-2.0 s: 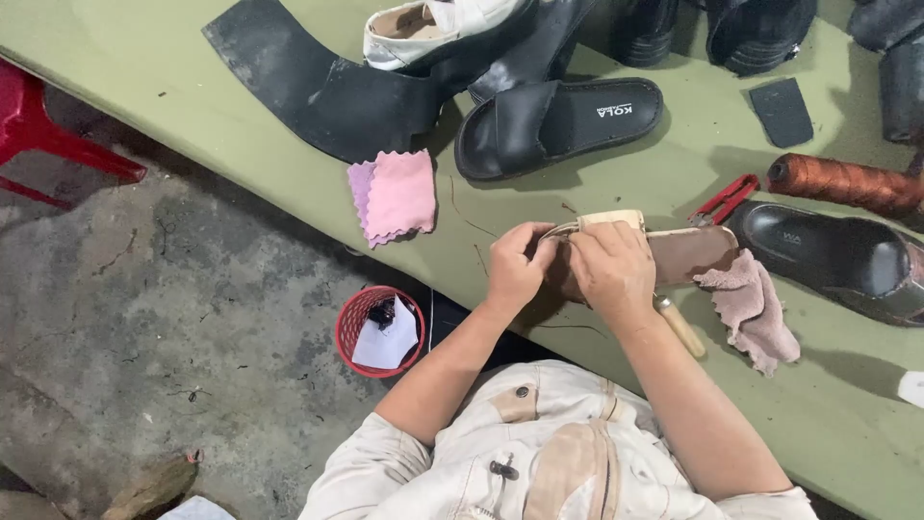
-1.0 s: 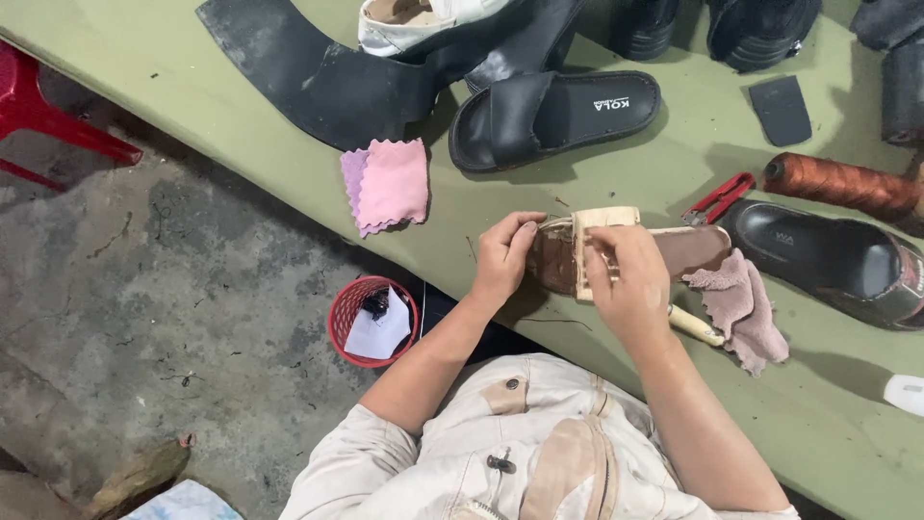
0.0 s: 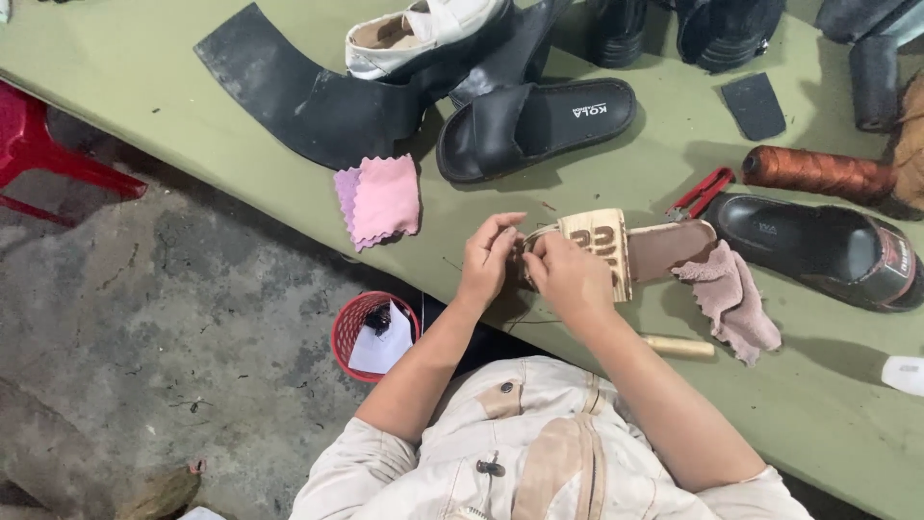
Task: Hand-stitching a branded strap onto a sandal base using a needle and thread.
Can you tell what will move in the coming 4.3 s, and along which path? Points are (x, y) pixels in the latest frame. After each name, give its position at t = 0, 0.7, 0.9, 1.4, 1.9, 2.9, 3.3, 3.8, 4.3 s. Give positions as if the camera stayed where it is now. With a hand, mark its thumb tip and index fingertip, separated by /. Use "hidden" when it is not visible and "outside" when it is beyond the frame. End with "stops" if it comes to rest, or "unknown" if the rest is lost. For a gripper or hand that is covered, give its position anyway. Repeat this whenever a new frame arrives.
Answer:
strand of brown thread: (537, 318) (554, 321) (556, 320) (552, 320) (540, 318) (534, 319) (538, 321) (549, 322) (548, 321)
left hand: (510, 230)/(524, 217) (512, 229)/(525, 217) (521, 235)/(529, 220) (538, 257)/(538, 243) (531, 248)/(533, 250) (533, 236)/(527, 235) (535, 231)/(529, 232) (536, 253)/(536, 242) (519, 237)/(526, 237)
right hand: (526, 259)/(543, 255) (560, 259)/(568, 257) (575, 271)/(580, 272) (601, 268)/(603, 271) (619, 243)/(621, 245) (572, 257)/(573, 237) (550, 251)/(546, 245) (561, 244)/(556, 224) (572, 240)/(562, 227)

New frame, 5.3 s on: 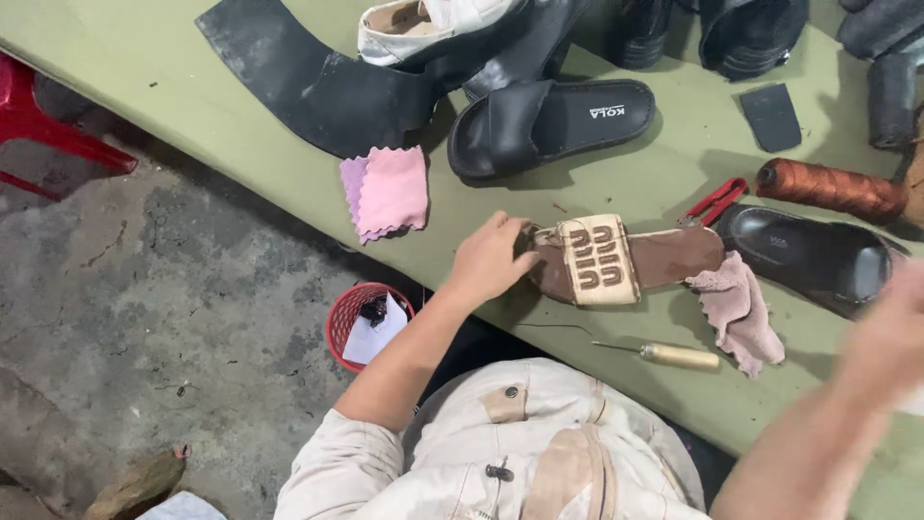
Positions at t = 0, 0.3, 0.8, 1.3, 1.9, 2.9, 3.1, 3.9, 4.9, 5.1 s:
brown sandal with cream branded strap: (627, 260) (628, 260) (630, 264) (647, 283) (650, 281) (635, 276) (634, 269) (629, 264) (621, 260) (626, 267)
strand of brown thread: (554, 325) (554, 325) (554, 325) (572, 273) (572, 265) (483, 229) (483, 229) (496, 224) stops
left hand: (539, 253)/(529, 227) (544, 251)/(530, 240) (524, 249)/(544, 219) (558, 262)/(556, 271) (558, 253)/(555, 261) (573, 279)/(549, 275) (563, 253)/(540, 273) (537, 226)/(518, 237) (518, 206)/(500, 233) (526, 211)/(508, 235)
right hand: (860, 252)/(872, 257) (587, 256)/(591, 239) (594, 249)/(600, 250) (633, 273)/(629, 276) (636, 275)/(630, 282) (620, 259)/(619, 259) (593, 275)/(603, 261) (580, 254)/(605, 268) (600, 322)/(586, 293) (586, 266)/(597, 207)

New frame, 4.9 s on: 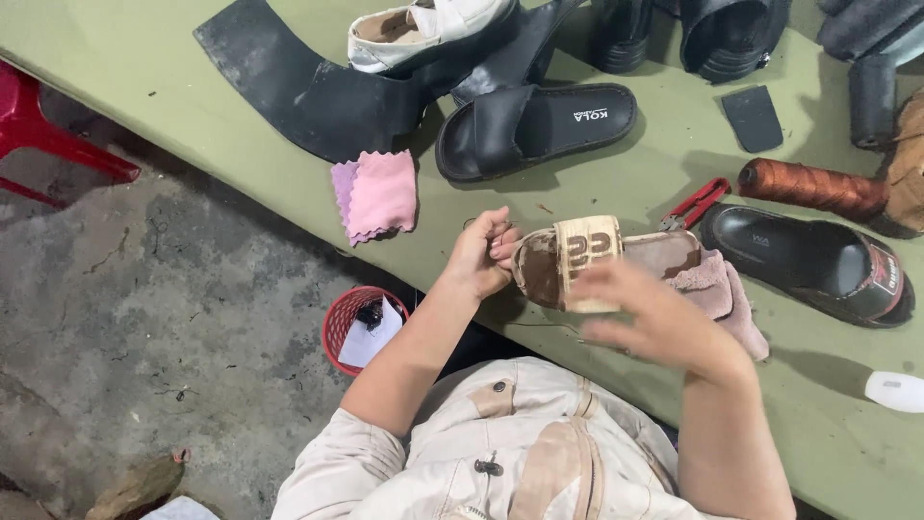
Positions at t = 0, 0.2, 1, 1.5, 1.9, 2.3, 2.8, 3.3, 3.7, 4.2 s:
brown sandal with cream branded strap: (608, 261) (611, 268) (616, 266) (616, 267) (621, 274) (618, 272) (639, 263) (642, 266) (640, 265) (636, 262)
strand of brown thread: (479, 225) (480, 225) (522, 321) (532, 254) (536, 257) (545, 256) (565, 321) stops
left hand: (507, 210)/(490, 236) (514, 214)/(496, 238) (518, 249)/(482, 240) (535, 254)/(525, 261) (536, 254)/(534, 251) (547, 254)/(542, 246) (559, 258)/(562, 244) (559, 267)/(562, 254) (555, 257)/(562, 253) (555, 265)/(547, 262)
right hand: (584, 322)/(571, 293) (573, 267)/(582, 209) (584, 238)/(589, 225) (589, 239)/(593, 231) (595, 241)/(599, 235) (594, 236)/(603, 219) (558, 280)/(581, 281) (561, 279)/(578, 287) (580, 277)/(584, 288) (576, 268)/(578, 283)

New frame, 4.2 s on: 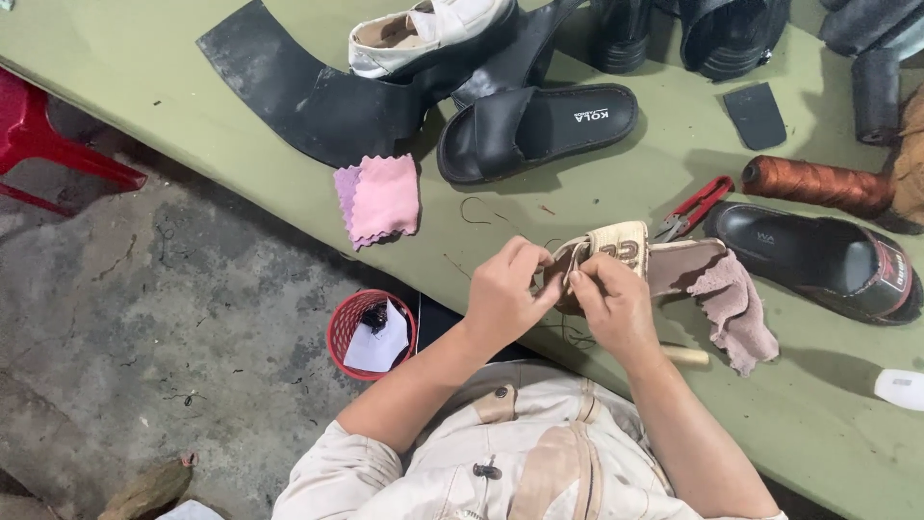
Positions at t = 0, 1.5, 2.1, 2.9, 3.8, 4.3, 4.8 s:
brown sandal with cream branded strap: (634, 264) (632, 268) (632, 267) (636, 289) stops
strand of brown thread: (569, 329) (564, 328) (561, 329) (490, 221) stops
left hand: (553, 268)/(545, 266) (545, 266)/(541, 259) (534, 268)/(543, 268) (549, 294)/(557, 293) (552, 270)/(555, 268) (563, 286)/(560, 271) (566, 284)/(566, 260)
right hand: (574, 271)/(577, 286) (562, 273)/(567, 283) (559, 274)/(565, 283) (572, 283)/(567, 260) (587, 272)/(588, 262) stops

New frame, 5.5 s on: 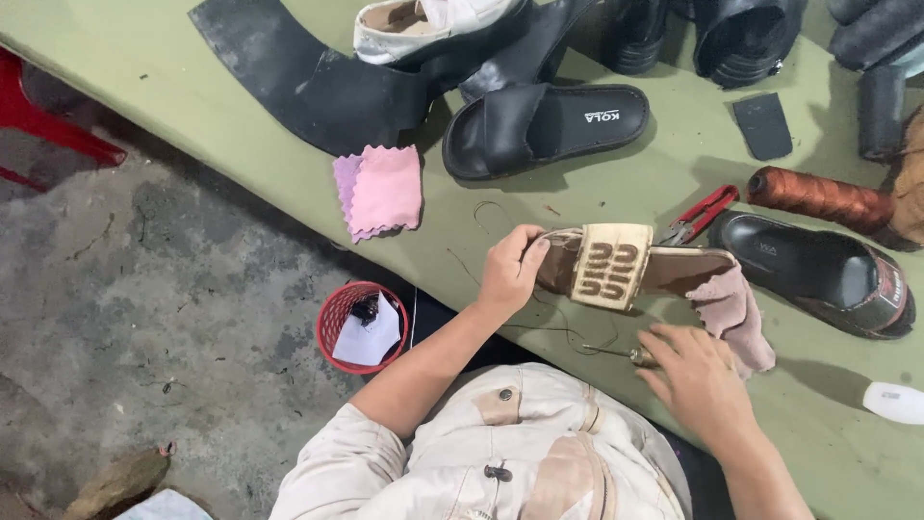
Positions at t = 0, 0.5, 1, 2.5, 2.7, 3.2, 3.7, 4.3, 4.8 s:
wooden-handled stitching awl: (647, 357) (657, 314) (568, 272) (565, 365) (580, 338) (526, 323) (525, 326) (649, 296) (722, 277)
strand of brown thread: (575, 332) (575, 332) (575, 332) (575, 332) (575, 332) (508, 302) (498, 310) (556, 329) (538, 325)
left hand: (541, 240)/(547, 245) (541, 233)/(545, 233) (543, 235)/(539, 242) (532, 225)/(523, 233) (532, 226)/(524, 234) (531, 226)/(521, 231) (533, 227)/(524, 233) (543, 239)/(537, 245) (536, 241)/(526, 250)
right hand: (641, 369)/(643, 338) (650, 325)/(648, 295) (541, 285)/(561, 288) (529, 363)/(518, 319) (542, 342)/(537, 309) (502, 336)/(496, 294) (501, 335)/(497, 295) (600, 269)/(609, 277) (681, 256)/(693, 244)

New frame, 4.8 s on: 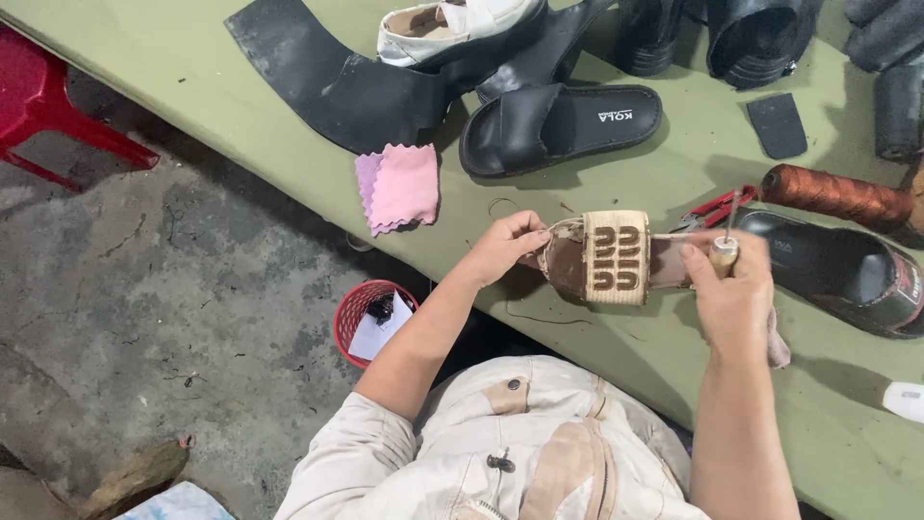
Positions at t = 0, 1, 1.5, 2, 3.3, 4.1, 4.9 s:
brown sandal with cream branded strap: (640, 259) (657, 270) (659, 273) (660, 278) (657, 264) (659, 264) (659, 256)
wooden-handled stitching awl: (723, 251) (607, 270) (615, 276) (609, 281) (618, 284) (611, 267) (607, 266)
strand of brown thread: (549, 318) (510, 211) stops
left hand: (547, 233)/(537, 242) (571, 271)/(571, 261) (580, 272)/(582, 271) (578, 280)/(579, 275) (567, 239)/(560, 252) (571, 243)/(558, 252) (574, 246)/(558, 251)
right hand: (690, 247)/(702, 236) (592, 272)/(592, 260) (599, 275)/(597, 261) (596, 283)/(592, 269) (613, 300)/(618, 274) (622, 287)/(619, 270) (613, 275)/(609, 259)

